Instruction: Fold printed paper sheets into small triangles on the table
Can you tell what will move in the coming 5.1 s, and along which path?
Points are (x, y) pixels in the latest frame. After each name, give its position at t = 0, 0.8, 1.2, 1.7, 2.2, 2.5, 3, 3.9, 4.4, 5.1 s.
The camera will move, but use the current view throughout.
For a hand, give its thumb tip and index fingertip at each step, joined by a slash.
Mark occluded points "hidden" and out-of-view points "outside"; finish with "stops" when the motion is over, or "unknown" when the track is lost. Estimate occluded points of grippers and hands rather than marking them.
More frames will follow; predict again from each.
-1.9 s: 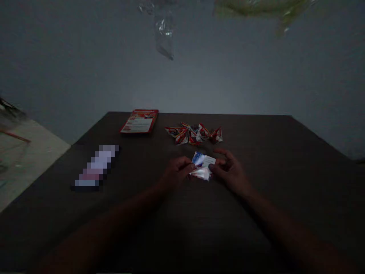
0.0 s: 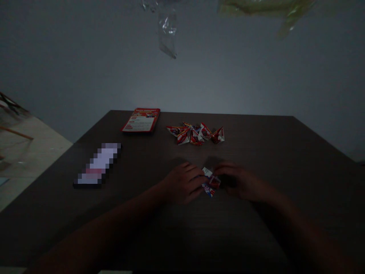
left hand: (203, 190)/(208, 181) (199, 183)/(198, 180) (195, 180)/(193, 180) (198, 176)/(192, 178) stops
right hand: (226, 187)/(213, 179) (215, 182)/(208, 181) (215, 178)/(215, 180) (213, 174)/(215, 177) (212, 173)/(215, 176) (211, 173)/(215, 177) (211, 172)/(215, 176) (211, 172)/(215, 176) (210, 172)/(215, 176) (207, 174)/(216, 178)

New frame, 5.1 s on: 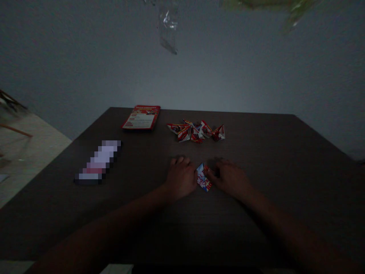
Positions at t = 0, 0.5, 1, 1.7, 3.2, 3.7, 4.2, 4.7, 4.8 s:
colorful folded printed paper: (204, 177) (204, 177) (206, 177) (205, 177) (203, 177) (204, 176) (201, 169) (198, 172) (198, 175)
left hand: (197, 172)/(194, 173) (197, 172)/(194, 173) (197, 173)/(193, 173) (199, 172)/(193, 174) (190, 176)/(188, 175) (198, 175)/(196, 172) (196, 166)/(194, 165) stops
right hand: (207, 171)/(216, 175) (210, 172)/(219, 174) (218, 174)/(222, 174) (205, 172)/(209, 175) (205, 173)/(208, 169) (205, 173)/(207, 170) (210, 166)/(211, 165) (213, 167)/(208, 160) (212, 169)/(207, 159)

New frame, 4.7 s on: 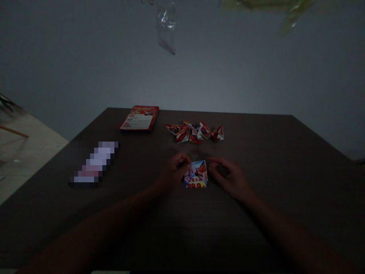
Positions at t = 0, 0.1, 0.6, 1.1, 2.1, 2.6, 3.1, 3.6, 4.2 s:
colorful folded printed paper: (196, 174) (196, 177) (197, 181) (195, 179) (205, 176) (198, 170) (197, 172) (197, 168) (199, 167)
left hand: (191, 165)/(190, 165) (192, 167)/(191, 167) (194, 170)/(195, 170) (195, 170)/(196, 170) (195, 179)/(200, 178) (191, 174)/(192, 171) (191, 178)/(193, 174) (191, 174)/(191, 174) (190, 172)/(189, 171)
right hand: (211, 169)/(206, 162) (210, 171)/(205, 161) (210, 173)/(204, 174) (209, 173)/(205, 172) (210, 167)/(206, 158) (209, 177)/(203, 172) (208, 177)/(203, 173) (207, 175)/(206, 175) (209, 171)/(209, 174)

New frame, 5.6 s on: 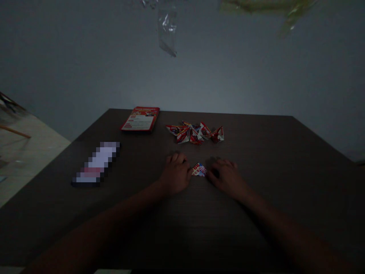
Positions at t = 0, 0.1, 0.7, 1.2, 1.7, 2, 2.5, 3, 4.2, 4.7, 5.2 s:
left hand: (192, 171)/(189, 171) (192, 171)/(189, 171) (193, 171)/(190, 171) (199, 174)/(190, 172) (194, 174)/(187, 175) (191, 175)/(187, 175) (186, 175)/(183, 172) (186, 175)/(182, 172) (190, 178)/(199, 165) (195, 173)/(201, 163) (199, 179)/(202, 172)

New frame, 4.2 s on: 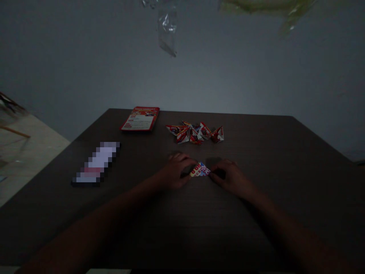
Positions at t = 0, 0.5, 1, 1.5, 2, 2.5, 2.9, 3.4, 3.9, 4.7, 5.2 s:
colorful folded printed paper: (200, 170) (201, 169) (202, 173) (202, 178) (202, 178) (202, 178) (202, 179) (201, 182) stops
left hand: (190, 178)/(199, 165) (195, 173)/(201, 162) (199, 179)/(202, 171) (202, 183)/(199, 177) (203, 185)/(200, 176) (202, 184)/(199, 176) (201, 185)/(200, 176) (199, 186)/(203, 178) (196, 186)/(205, 177) (191, 188)/(204, 183) (196, 187)/(206, 181)
right hand: (212, 175)/(211, 174) (212, 173)/(211, 175) (212, 169)/(211, 168) (205, 170)/(207, 164) (204, 180)/(202, 170) (204, 181)/(202, 171) (205, 181)/(203, 174) (207, 183)/(204, 177) (209, 185)/(203, 180) (212, 188)/(203, 187) (212, 186)/(205, 187)

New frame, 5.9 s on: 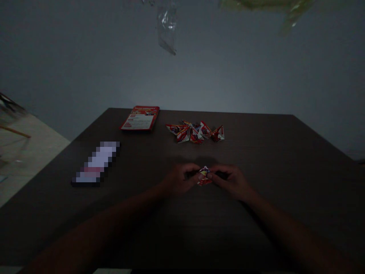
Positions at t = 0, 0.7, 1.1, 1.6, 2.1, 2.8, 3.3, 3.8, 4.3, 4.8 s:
colorful folded printed paper: (204, 176) (203, 180) (204, 179) (203, 177) (203, 172) (210, 171) (210, 181) (209, 187) (207, 185) (203, 182)
left hand: (202, 176)/(204, 174) (203, 172)/(204, 176) (202, 170)/(204, 172) (200, 167)/(200, 171) (200, 165)/(200, 168) (200, 172)/(201, 172) (207, 180)/(204, 183) (208, 181)/(203, 190) (206, 178)/(199, 188) (203, 172)/(205, 175)
right hand: (208, 176)/(205, 177) (205, 179)/(205, 182) (205, 178)/(209, 190) (203, 181)/(209, 191) (207, 179)/(210, 189) (219, 163)/(223, 184) (209, 175)/(206, 176) (208, 175)/(205, 179) (208, 174)/(204, 175) (208, 173)/(204, 171)

